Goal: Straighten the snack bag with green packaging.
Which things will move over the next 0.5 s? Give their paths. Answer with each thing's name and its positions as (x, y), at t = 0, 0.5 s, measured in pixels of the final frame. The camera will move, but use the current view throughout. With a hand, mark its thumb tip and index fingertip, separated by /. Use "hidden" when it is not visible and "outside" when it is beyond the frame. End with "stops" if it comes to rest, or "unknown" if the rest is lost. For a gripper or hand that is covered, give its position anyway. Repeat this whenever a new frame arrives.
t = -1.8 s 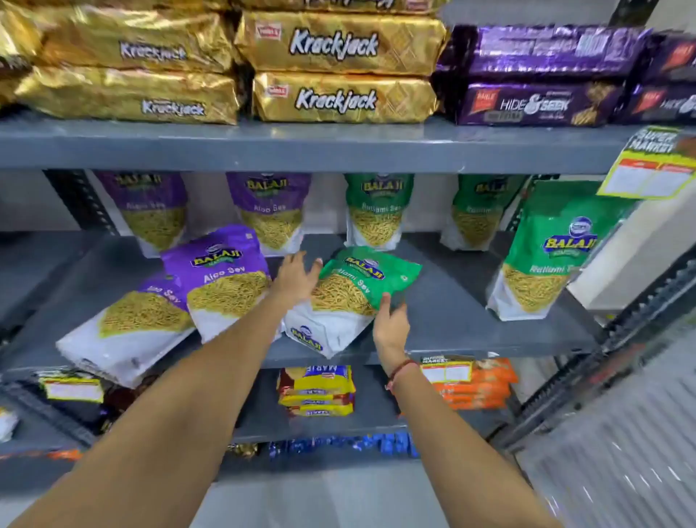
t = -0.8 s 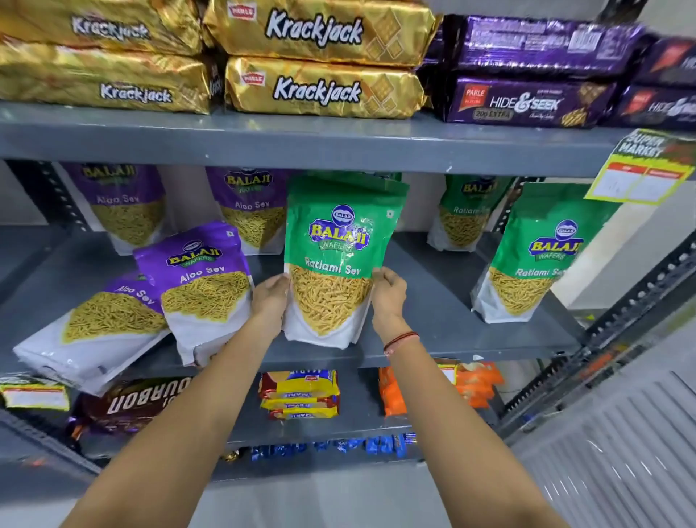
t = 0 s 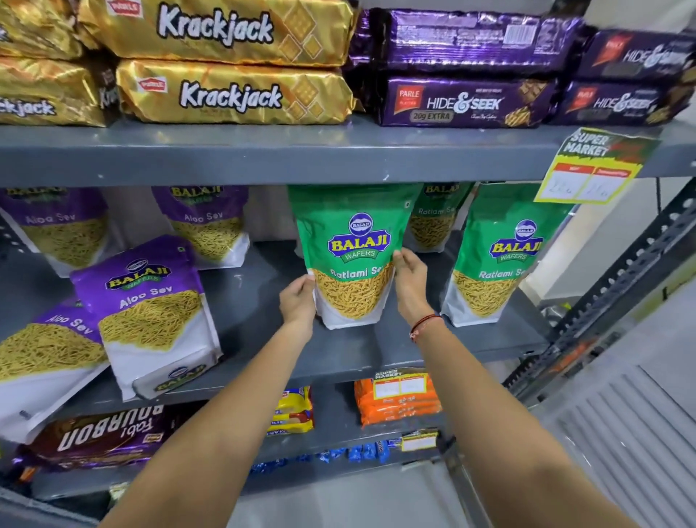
right hand: (397, 255)/(386, 253) (407, 275)/(407, 275)

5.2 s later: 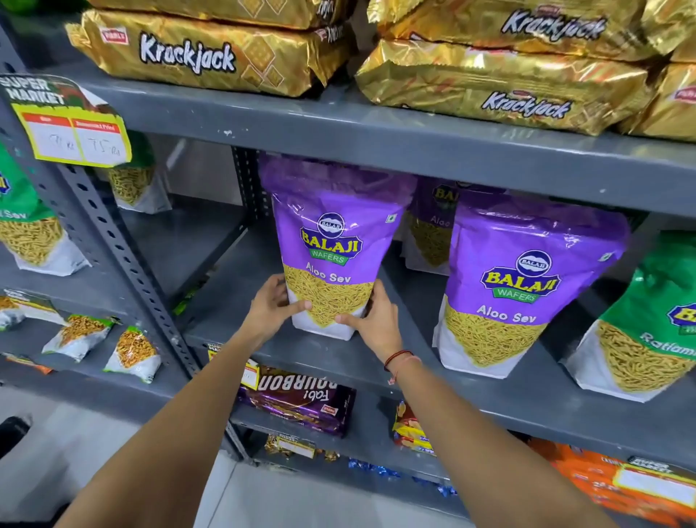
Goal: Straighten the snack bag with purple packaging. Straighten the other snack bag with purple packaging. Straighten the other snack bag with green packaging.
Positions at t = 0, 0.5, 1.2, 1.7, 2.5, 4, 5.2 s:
purple Balaji Aloo Sev bag: (515, 287) (515, 287) (515, 287) (515, 287) (500, 290) (450, 281) (450, 281)
purple Balaji Aloo Sev bag: (331, 248) (312, 247) (283, 242) (276, 242) (265, 261) stops
left hand: (308, 305)/(296, 283) (290, 323)/(281, 295) (264, 316)/(259, 292) (263, 322)/(253, 300) (443, 357)/(428, 327) (577, 394)/(544, 349) (562, 393)/(541, 366)
right hand: (332, 316)/(356, 285) (317, 331)/(335, 307) (289, 322)/(311, 303) (301, 331)/(326, 301) (467, 356)/(499, 332) (638, 386)/(683, 373) (629, 399)/(651, 387)

